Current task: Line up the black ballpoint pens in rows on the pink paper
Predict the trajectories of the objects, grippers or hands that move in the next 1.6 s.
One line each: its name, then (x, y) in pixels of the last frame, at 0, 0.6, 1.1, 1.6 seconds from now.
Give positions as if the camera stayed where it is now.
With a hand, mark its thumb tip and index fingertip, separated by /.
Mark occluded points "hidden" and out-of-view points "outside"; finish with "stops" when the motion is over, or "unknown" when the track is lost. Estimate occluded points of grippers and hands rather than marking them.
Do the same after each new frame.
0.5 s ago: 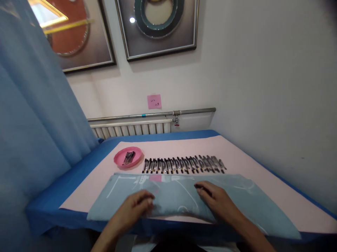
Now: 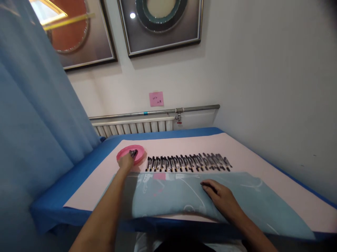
black ballpoint pen: hidden (133, 148) (179, 176) (187, 181)
left hand: (134, 154)/(131, 154) (136, 149)/(134, 149) (176, 183)/(176, 184) (189, 181)/(187, 186)
right hand: (204, 185)/(199, 184) (206, 185)/(201, 186) (187, 169)/(183, 167) (189, 169)/(187, 172)

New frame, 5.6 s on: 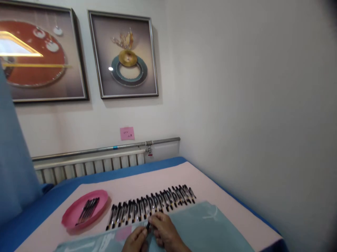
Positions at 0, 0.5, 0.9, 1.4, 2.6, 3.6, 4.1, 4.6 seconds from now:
black ballpoint pen: (147, 228) (146, 228) (147, 228) (146, 227) (141, 238) (140, 234) stops
left hand: (151, 226)/(150, 234) (147, 226)/(148, 231) (148, 227)/(149, 231) (147, 226)/(149, 230) (145, 229)/(146, 233) (147, 223)/(145, 225) stops
right hand: (149, 215)/(151, 219) (148, 216)/(151, 218) (149, 216)/(151, 218) (152, 217)/(153, 217) (169, 192)/(172, 198) (149, 213)/(148, 213) (147, 215)/(148, 211) (147, 217)/(147, 213)

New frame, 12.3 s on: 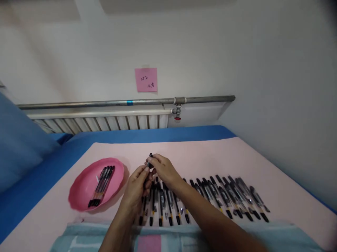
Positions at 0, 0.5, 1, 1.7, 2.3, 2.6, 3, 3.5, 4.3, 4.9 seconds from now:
black ballpoint pen: (147, 170) (146, 173) (147, 174) (146, 175) (144, 178) (146, 180) (147, 180) (154, 167) (168, 166) (168, 166)
left hand: (151, 167)/(151, 171) (148, 167)/(151, 168) (151, 168)/(151, 170) (150, 168)/(151, 171) (148, 170)/(149, 171) (146, 169)/(147, 168) (146, 169)/(148, 165) (145, 167)/(149, 162) (145, 169)/(149, 168) (145, 171)/(148, 169)
right hand: (149, 158)/(145, 164) (157, 152)/(157, 152) (149, 162)/(150, 164) (152, 162)/(152, 163) (167, 150)/(169, 152) (148, 169)/(148, 171) (147, 171)/(148, 171) (154, 159)/(156, 160) (167, 160)/(167, 161) (172, 162)/(172, 163)

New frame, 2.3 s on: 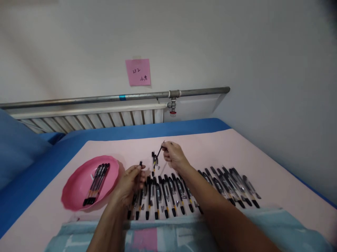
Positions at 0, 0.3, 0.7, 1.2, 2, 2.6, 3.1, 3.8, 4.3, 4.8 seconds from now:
black ballpoint pen: (139, 174) (141, 176) (142, 176) (148, 162) (165, 161) stops
left hand: (143, 166)/(144, 167) (141, 165)/(142, 164) (141, 164)/(143, 160) (140, 163)/(144, 158) (140, 165)/(144, 164) stops
right hand: (162, 145)/(164, 147) (143, 164)/(143, 167) (142, 167)/(143, 167) (148, 154)/(151, 155) (163, 155)/(163, 155) (168, 156)/(168, 157) (170, 152)/(169, 153) (170, 154)/(168, 153) (171, 156)/(169, 155) (167, 155)/(167, 154)

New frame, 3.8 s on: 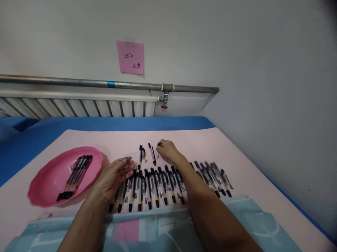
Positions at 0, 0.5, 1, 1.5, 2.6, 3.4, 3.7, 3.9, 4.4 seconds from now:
right hand: (158, 147)/(157, 146) (159, 150)/(157, 149) (155, 148)/(155, 147) (153, 160)/(151, 149) (152, 161)/(151, 149) (147, 161)/(149, 147) (146, 154)/(150, 148) (146, 152)/(151, 149) (154, 149)/(154, 148)

